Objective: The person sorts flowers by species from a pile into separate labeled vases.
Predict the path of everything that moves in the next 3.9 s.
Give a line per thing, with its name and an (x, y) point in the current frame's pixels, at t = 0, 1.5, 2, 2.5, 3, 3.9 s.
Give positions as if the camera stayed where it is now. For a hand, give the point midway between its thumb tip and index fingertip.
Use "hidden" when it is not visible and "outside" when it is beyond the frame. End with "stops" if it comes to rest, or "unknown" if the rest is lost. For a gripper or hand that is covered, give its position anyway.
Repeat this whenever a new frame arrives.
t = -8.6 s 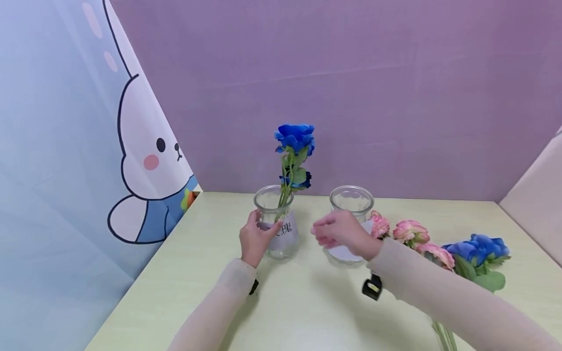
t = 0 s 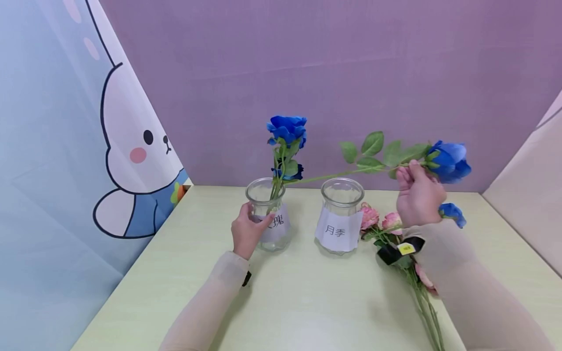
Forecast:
blue rose: (400, 166) (321, 154) (303, 156) (290, 162) (288, 169) (288, 172)
right hand: (413, 160) (331, 140) (307, 149) (291, 161) (284, 170) (296, 185)

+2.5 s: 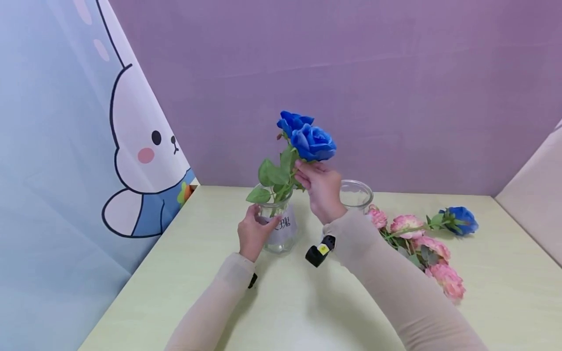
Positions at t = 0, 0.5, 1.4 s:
right hand: (297, 163) (290, 172) (302, 187)

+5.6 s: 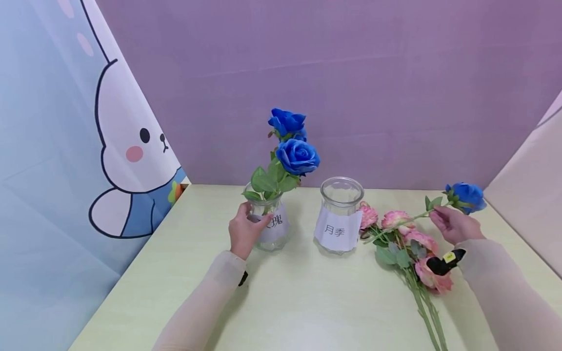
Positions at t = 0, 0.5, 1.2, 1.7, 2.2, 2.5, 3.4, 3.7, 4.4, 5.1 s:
blue rose: hidden (437, 207) (417, 194) (387, 188) (372, 175) (350, 162) (311, 148) (313, 146) (344, 159) (309, 165)

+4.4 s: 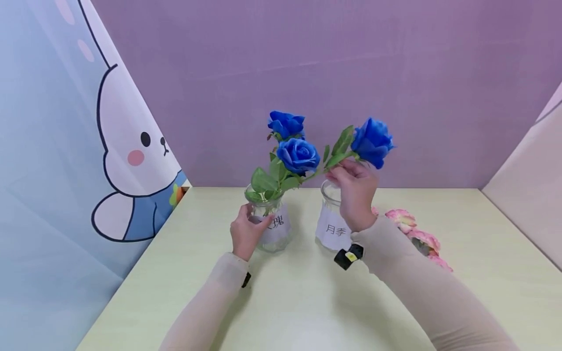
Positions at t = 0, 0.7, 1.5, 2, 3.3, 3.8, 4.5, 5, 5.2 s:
blue rose: (343, 159) (309, 165) (288, 172) (286, 178) stops
pink flower sprig: (432, 256) (432, 256) (432, 256) (432, 256) (432, 256) (432, 256) (460, 268) stops
left hand: (262, 210) (261, 210) (262, 210) (262, 210) (312, 217) (330, 206) stops
right hand: (331, 162) (295, 175) (279, 182) (277, 190) (413, 256) (436, 285) (434, 297) (427, 295) (427, 296)

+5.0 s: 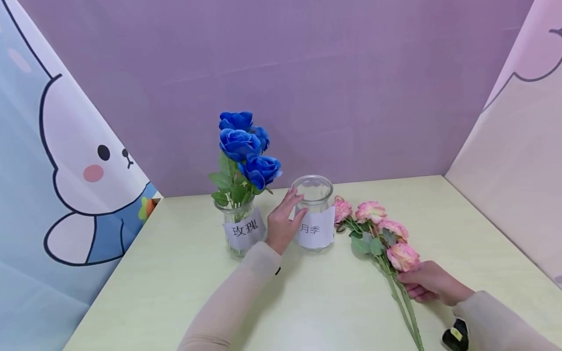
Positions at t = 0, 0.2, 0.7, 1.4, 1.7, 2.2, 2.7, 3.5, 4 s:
pink flower sprig: (400, 265) (400, 265) (401, 264) (413, 244) (426, 231) (440, 213) (450, 177) (407, 140) (394, 141)
right hand: (400, 284) (399, 284) (398, 282) (405, 259) (414, 241) (424, 214) (429, 176) (386, 139) (374, 144)

